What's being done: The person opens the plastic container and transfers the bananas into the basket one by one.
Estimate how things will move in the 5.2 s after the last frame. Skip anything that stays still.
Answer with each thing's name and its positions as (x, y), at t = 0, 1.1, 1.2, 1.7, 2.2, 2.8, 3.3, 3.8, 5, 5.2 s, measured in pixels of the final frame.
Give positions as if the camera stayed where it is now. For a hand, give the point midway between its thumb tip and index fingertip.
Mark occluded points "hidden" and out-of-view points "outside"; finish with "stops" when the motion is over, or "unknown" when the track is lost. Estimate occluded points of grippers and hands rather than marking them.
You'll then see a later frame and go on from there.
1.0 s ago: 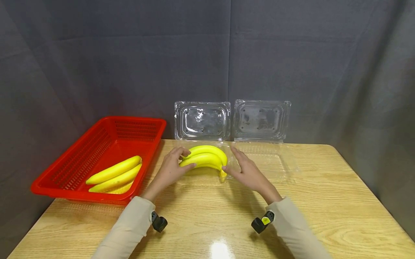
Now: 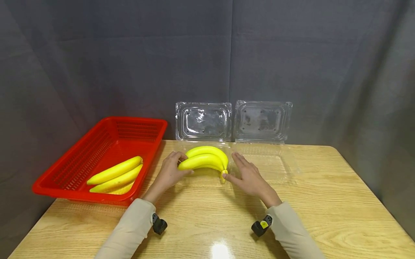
bright yellow banana bunch: (206, 158) (206, 157) (206, 157) (204, 157) (203, 156) (202, 156) (203, 154) (204, 149) (197, 142) (196, 140)
left hand: (192, 164) (191, 163) (191, 163) (190, 159) (189, 155) (189, 155) (189, 153) (189, 149) (180, 144) (179, 141)

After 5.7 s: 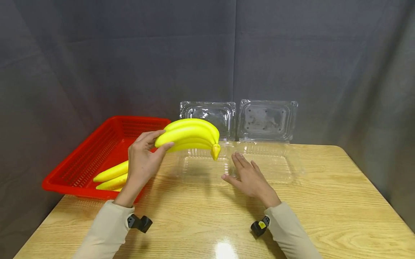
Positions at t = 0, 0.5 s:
bright yellow banana bunch: (190, 135) (178, 130)
left hand: (173, 137) (160, 134)

